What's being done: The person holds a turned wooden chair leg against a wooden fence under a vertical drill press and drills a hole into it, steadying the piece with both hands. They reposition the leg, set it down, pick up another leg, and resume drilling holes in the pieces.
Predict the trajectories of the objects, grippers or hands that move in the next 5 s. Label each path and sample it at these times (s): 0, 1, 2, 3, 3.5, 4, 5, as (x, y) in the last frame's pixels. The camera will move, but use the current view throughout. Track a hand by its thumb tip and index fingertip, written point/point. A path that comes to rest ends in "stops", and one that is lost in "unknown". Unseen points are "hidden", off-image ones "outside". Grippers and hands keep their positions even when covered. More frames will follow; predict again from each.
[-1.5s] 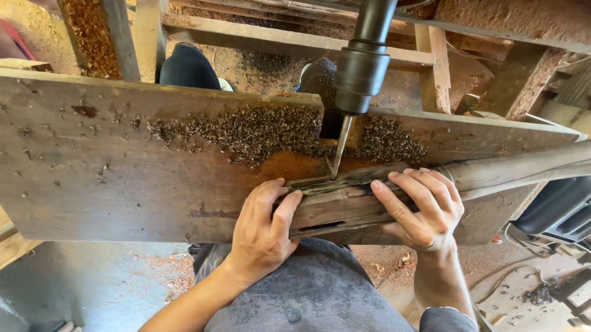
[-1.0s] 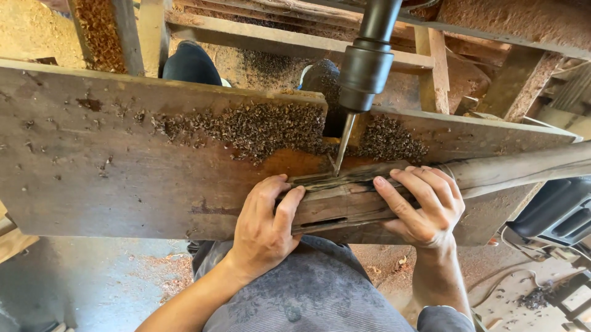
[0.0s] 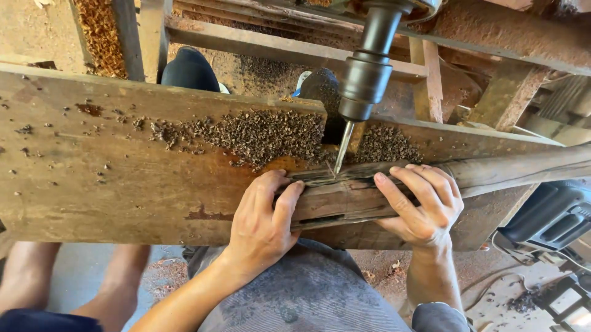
turned wooden chair leg with slots: (443, 182) (435, 201) (435, 203) (432, 217) (426, 237) (432, 221) (442, 203)
left hand: (289, 217)/(298, 181) (286, 224)/(300, 190) (286, 220)/(307, 182) (284, 228)/(304, 195) (295, 236)/(307, 237) (284, 223)/(308, 193) (285, 211)/(307, 180)
right hand: (370, 212)/(378, 177) (368, 224)/(377, 195) (369, 220)/(381, 190) (367, 228)/(377, 204) (360, 244)/(373, 245) (361, 228)/(380, 207) (367, 211)/(384, 192)

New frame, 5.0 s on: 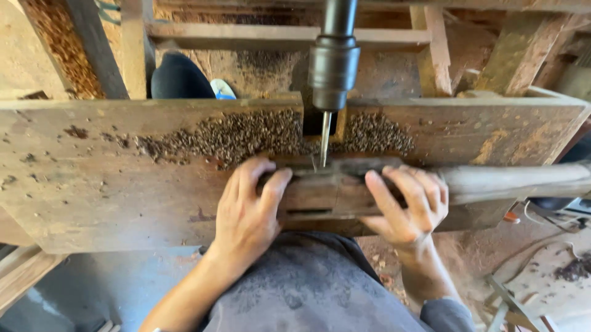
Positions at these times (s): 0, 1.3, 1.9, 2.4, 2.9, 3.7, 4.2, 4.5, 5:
turned wooden chair leg with slots: (432, 185) (426, 196) (426, 191) (422, 204) (425, 201) (438, 187) (443, 196) (431, 194) (439, 194)
left hand: (272, 206)/(285, 175) (268, 205)/(283, 176) (270, 204)/(283, 171) (267, 204)/(285, 173) (269, 205)/(285, 171) (272, 204)/(281, 169) (287, 199)/(296, 176) (271, 207)/(276, 175) (285, 202)/(292, 178)
right hand: (355, 200)/(369, 179) (349, 205)/(367, 183) (349, 196)/(366, 177) (345, 205)/(365, 185) (343, 202)/(365, 181) (354, 198)/(371, 172) (367, 201)/(386, 179) (351, 199)/(366, 178) (368, 203)/(383, 181)

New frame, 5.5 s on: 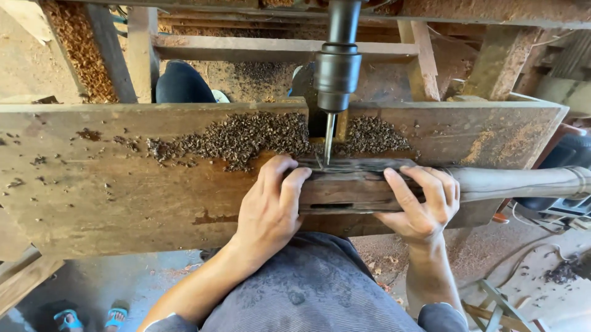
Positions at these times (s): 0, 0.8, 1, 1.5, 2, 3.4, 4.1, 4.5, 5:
turned wooden chair leg with slots: (440, 184) (453, 182) (473, 184) (434, 187) (432, 242) (468, 207) (465, 207) (459, 201) (454, 198)
left hand: (292, 201)/(302, 169) (296, 195)/(304, 173) (312, 190)/(327, 174) (273, 199)/(278, 177) (321, 260)/(300, 232) (342, 261)/(352, 249) (355, 262)/(376, 222) (353, 259)/(372, 217) (349, 257)/(367, 217)
right hand: (373, 195)/(388, 172) (379, 193)/(398, 168) (392, 191)/(417, 170) (353, 195)/(372, 171) (364, 229)/(383, 230) (412, 233)/(429, 228) (410, 239)/(433, 234) (409, 237)/(430, 225) (407, 229)/(426, 223)

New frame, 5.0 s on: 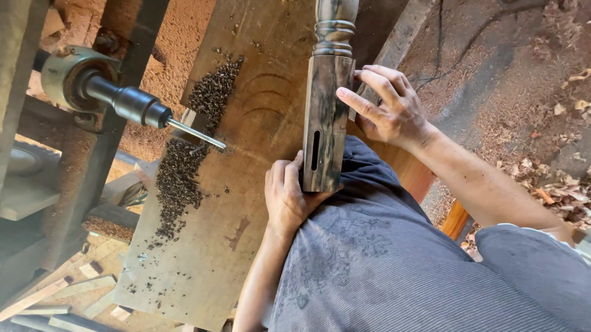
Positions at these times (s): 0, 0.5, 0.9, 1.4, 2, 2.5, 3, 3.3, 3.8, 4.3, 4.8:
turned wooden chair leg with slots: (333, 42) (362, 59) (329, 143) (308, 112) (261, 105) (255, 112) (254, 101) (262, 85) (274, 114) (278, 203) (312, 313)
left hand: (337, 186)/(300, 152) (304, 224)/(286, 179) (257, 250)/(229, 224) (280, 215)/(224, 205) (259, 215)/(217, 205) (244, 228)/(209, 215) (251, 213)/(218, 208) (257, 203)/(227, 200) (264, 220)/(229, 224) (276, 286)/(231, 279) outside
right hand: (361, 106)/(339, 93) (365, 129)/(337, 98) (312, 189)/(293, 189) (319, 154)/(271, 152) (296, 147)/(255, 140) (292, 160)/(244, 154) (283, 144)/(251, 132) (291, 132)/(260, 118) (298, 158)/(266, 152) (304, 210)/(261, 200) (371, 266)/(326, 268)

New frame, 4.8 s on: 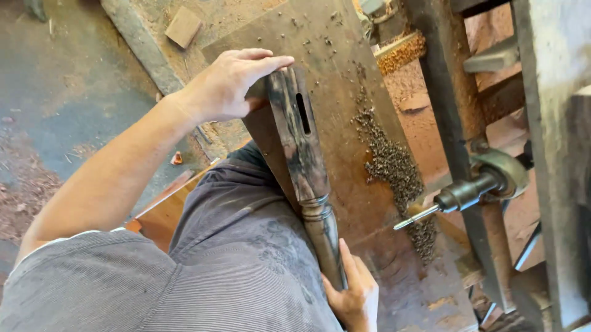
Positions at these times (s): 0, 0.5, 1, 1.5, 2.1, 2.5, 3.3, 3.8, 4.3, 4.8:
turned wooden chair leg with slots: (318, 210) (280, 214) (268, 208) (267, 207) (270, 207) (270, 208) (306, 204) (315, 200) (389, 260) (434, 294)
left hand: (253, 100)/(289, 60) (210, 83)/(223, 81) (228, 95)/(219, 92) (230, 85)/(225, 87) (235, 84)/(229, 87) (237, 86)/(231, 87) (276, 191)/(280, 145) (263, 123)/(254, 83) (322, 167)/(363, 131) (385, 207)/(422, 199)
right hand: (323, 274)/(343, 240) (305, 273)/(320, 239) (290, 263)/(303, 227) (292, 261)/(307, 229) (295, 263)/(312, 231) (296, 267)/(313, 233) (299, 231)/(327, 196) (309, 221)/(348, 200) (376, 284)/(402, 255) (394, 263)/(431, 261)

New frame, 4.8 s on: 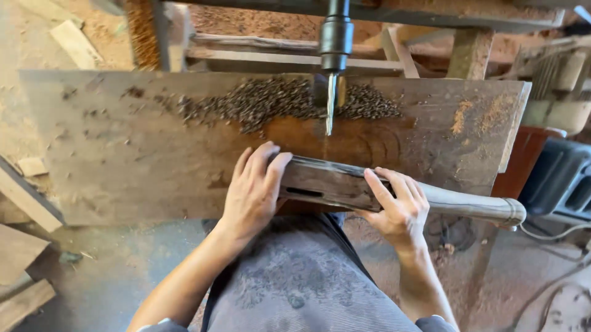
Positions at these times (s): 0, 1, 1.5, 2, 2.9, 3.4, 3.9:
turned wooden chair leg with slots: (399, 194) (409, 160) (407, 156) (403, 151) (412, 141) (413, 144) (419, 143)
left hand: (286, 186)/(288, 154) (275, 171)/(287, 143) (272, 169)/(284, 139) (270, 167)/(282, 133) (279, 163)/(287, 132) (270, 160)/(282, 130) (285, 154)/(293, 129)
right hand: (355, 203)/(368, 172) (368, 186)/(374, 157) (364, 181)/(370, 153) (360, 173)/(368, 150) (382, 171)/(378, 144) (373, 176)/(373, 143) (384, 174)/(384, 141)

